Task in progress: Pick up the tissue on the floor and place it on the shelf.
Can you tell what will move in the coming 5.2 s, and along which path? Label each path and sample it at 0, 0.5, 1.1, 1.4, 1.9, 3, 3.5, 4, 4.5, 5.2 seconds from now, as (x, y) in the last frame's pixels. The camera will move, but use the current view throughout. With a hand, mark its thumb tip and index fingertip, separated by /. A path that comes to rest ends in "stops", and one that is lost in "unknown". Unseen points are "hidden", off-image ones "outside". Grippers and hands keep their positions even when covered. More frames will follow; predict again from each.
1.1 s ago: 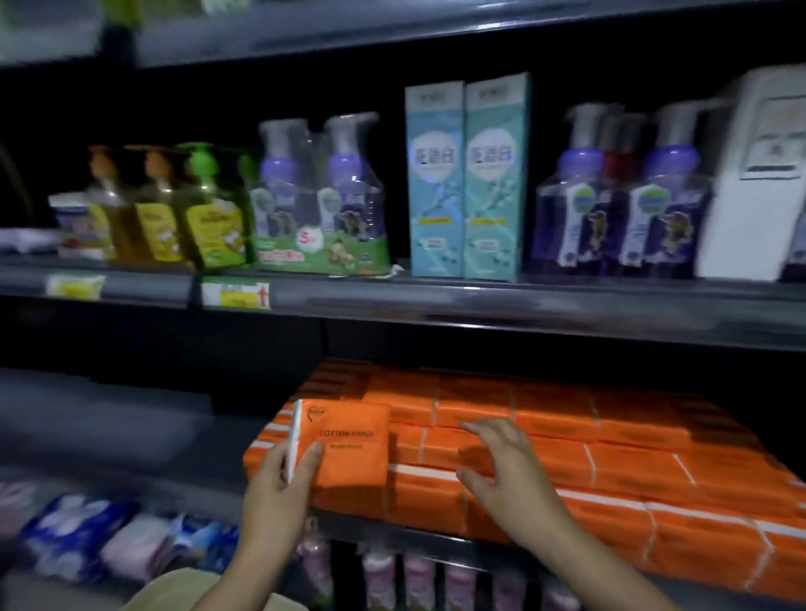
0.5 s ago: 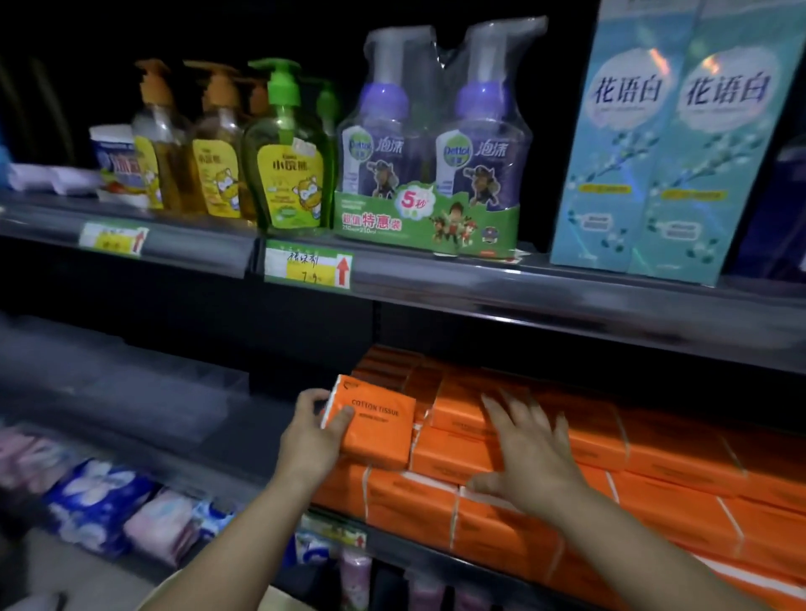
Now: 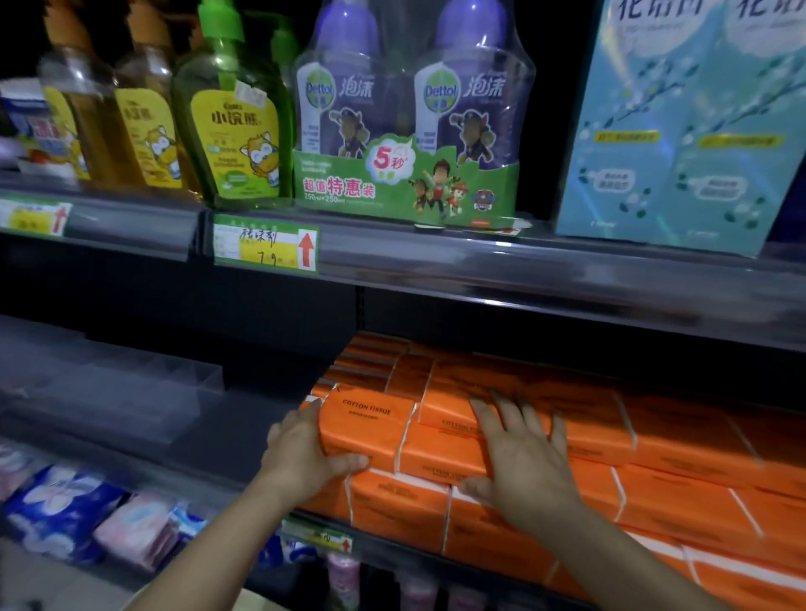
left hand: (369, 458)/(333, 400) (372, 442)/(322, 385) (392, 449)/(340, 364) (460, 492)/(462, 389) (477, 468)/(483, 391) (704, 527)/(706, 419) (723, 540)/(664, 449) (793, 567)/(758, 451) (712, 548)/(672, 429) (386, 452)/(351, 379)
right hand: (456, 470)/(473, 383) (455, 464)/(472, 379) (465, 470)/(484, 371) (562, 506)/(579, 384) (582, 500)/(592, 403) (795, 579)/(788, 428) (754, 546)/(758, 430) outside (762, 551)/(760, 425) (488, 463)/(495, 372)

